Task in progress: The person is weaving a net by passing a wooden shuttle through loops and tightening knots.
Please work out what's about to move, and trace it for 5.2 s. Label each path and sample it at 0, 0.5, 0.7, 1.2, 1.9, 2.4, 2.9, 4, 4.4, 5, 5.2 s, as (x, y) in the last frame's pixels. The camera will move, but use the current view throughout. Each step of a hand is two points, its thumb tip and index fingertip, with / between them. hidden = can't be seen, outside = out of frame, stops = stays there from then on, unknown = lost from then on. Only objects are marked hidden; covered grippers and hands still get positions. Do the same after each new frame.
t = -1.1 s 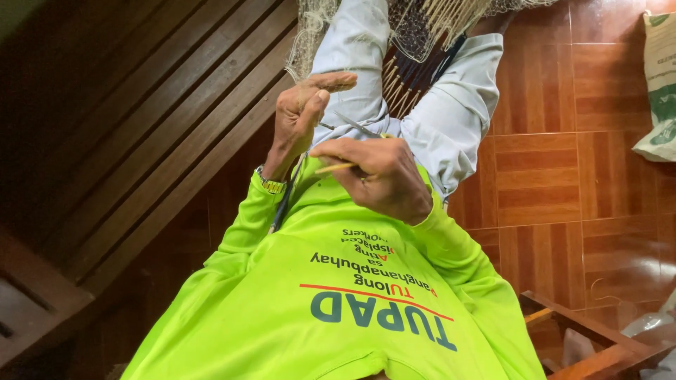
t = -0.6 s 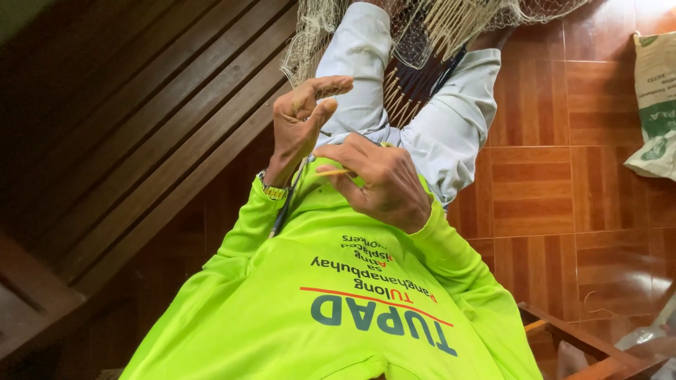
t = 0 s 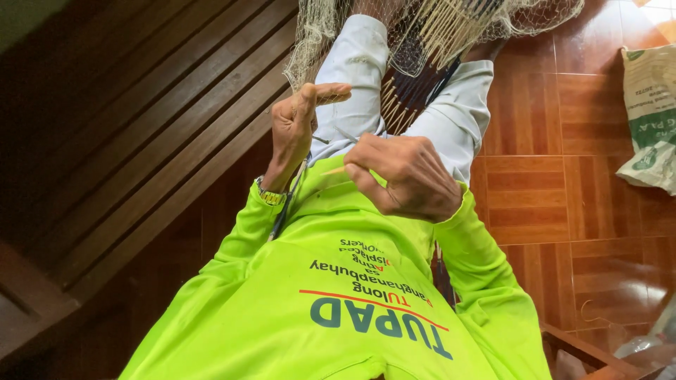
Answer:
wooden netting shuttle: (340, 170) (350, 107) (347, 105) (343, 90) (337, 93) (340, 93) (338, 102) (369, 143) (349, 165) (331, 178) (326, 181)
white mesh fishing net: (311, 44) (313, 44) (311, 43) (310, 47) (309, 49) (310, 49) (317, 49) (303, 58) stops
left hand: (309, 85)/(309, 135) (317, 89)/(345, 89) (313, 88)/(342, 89) (313, 84)/(315, 137) (319, 84)/(315, 144) (313, 84)/(338, 110) (323, 96)/(321, 144) (311, 104)/(339, 98) (306, 100)/(338, 98) stops
right hand: (345, 172)/(348, 169) (363, 117)/(358, 108) (366, 116)/(352, 102) (364, 100)/(351, 90) (358, 94)/(345, 89) (358, 95)/(348, 89) (337, 108)/(340, 81) (354, 149)/(349, 144) (324, 162)/(330, 125) (314, 174)/(332, 190) (315, 176)/(331, 193)

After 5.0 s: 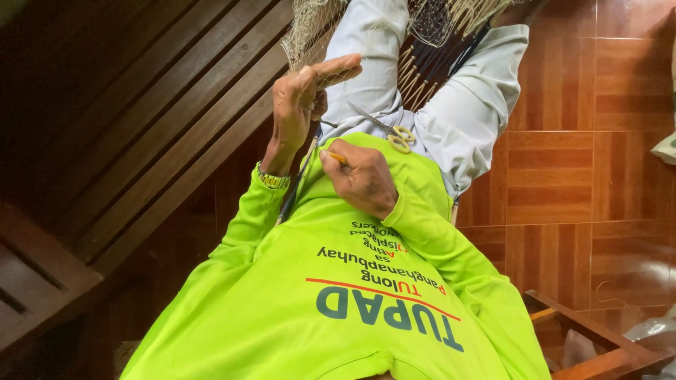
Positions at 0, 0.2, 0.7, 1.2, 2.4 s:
wooden netting shuttle: (340, 159) (335, 162) (350, 126) (395, 103) (410, 107)
white mesh fishing net: (306, 27) (308, 28) (302, 22) (307, 18) (284, 14)
left hand: (312, 70)/(350, 71) (313, 69)/(352, 73) (297, 62)/(344, 67) (303, 61)/(310, 100) (265, 55)/(277, 70)
right hand: (323, 154)/(341, 171) (323, 156)/(340, 174) (355, 119)/(339, 131) (378, 76)/(373, 83) (396, 75)/(389, 77)

